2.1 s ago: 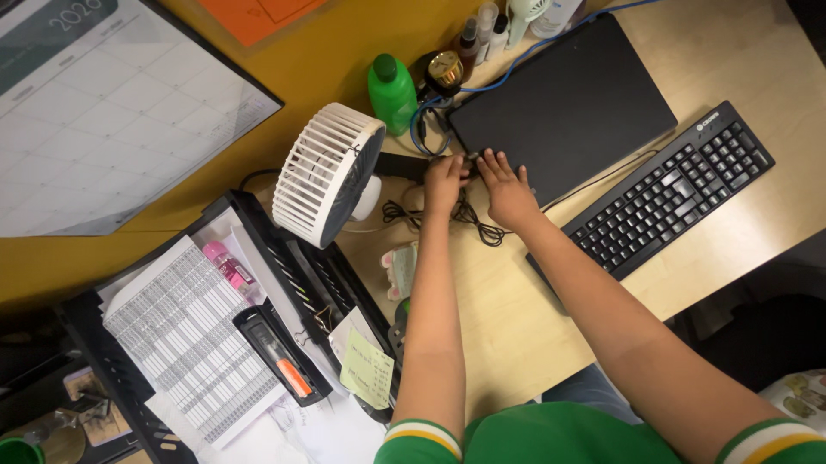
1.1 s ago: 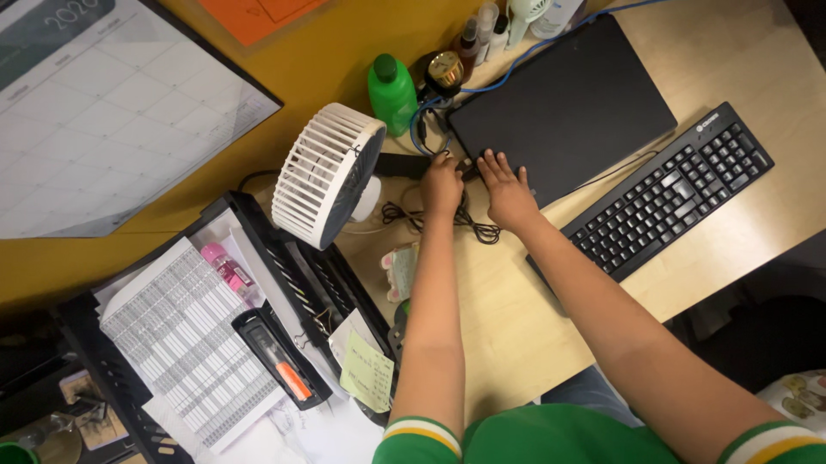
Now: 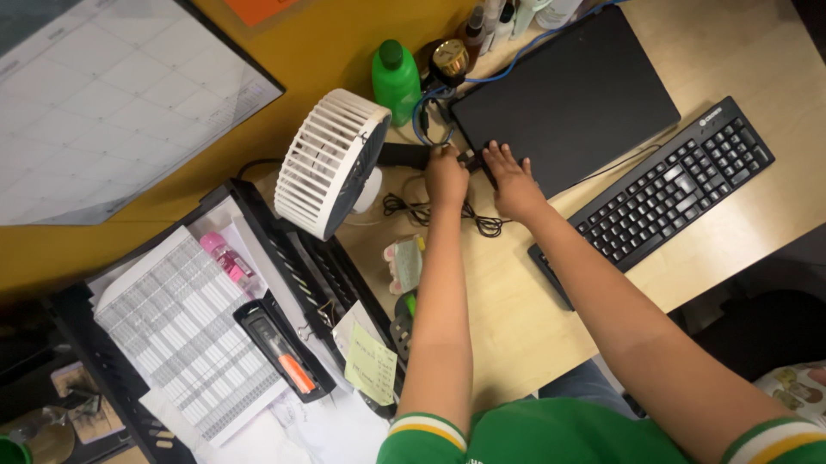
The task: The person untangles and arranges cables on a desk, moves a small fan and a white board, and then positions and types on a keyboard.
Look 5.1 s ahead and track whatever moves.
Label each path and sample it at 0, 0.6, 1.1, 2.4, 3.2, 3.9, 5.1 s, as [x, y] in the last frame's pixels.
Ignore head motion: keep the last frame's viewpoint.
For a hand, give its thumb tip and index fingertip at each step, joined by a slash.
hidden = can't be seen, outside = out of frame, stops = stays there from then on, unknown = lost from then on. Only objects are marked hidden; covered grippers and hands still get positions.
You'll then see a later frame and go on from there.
black bundled USB cable: [484, 224] [494, 250] [497, 248] [490, 247] [490, 244] [488, 240] [476, 243]
left hand: [460, 161]/[456, 154] [466, 181]/[462, 176] [471, 182]/[471, 177] [470, 189]/[472, 176] [467, 187]/[463, 180] [460, 181]/[461, 176] [537, 204]/[533, 198]
right hand: [505, 192]/[487, 149] [506, 199]/[490, 152] [507, 200]/[490, 152] [509, 199]/[490, 152] [507, 197]/[488, 150] [508, 198]/[489, 151] [559, 201]/[563, 169]

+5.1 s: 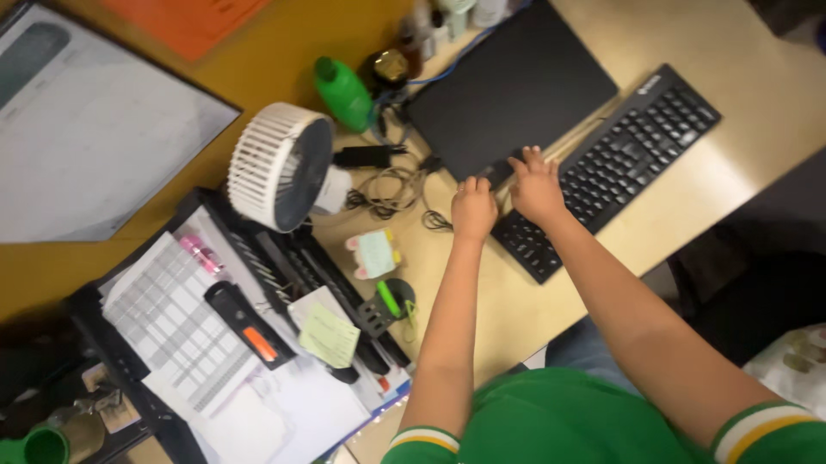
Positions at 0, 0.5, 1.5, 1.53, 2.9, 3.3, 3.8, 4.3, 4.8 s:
black keyboard: [607, 174] [586, 189] [583, 190] [583, 190] [674, 229] stops
left hand: [490, 193]/[486, 187] [557, 198]/[529, 181] [544, 189]/[530, 187] [545, 189]/[530, 187] [558, 231]/[525, 209] stops
right hand: [512, 187]/[512, 157] [583, 207]/[596, 176] [551, 222]/[582, 183] [551, 221]/[582, 183] [589, 232]/[584, 185] [588, 233]/[583, 186] [584, 237]/[579, 190] stops

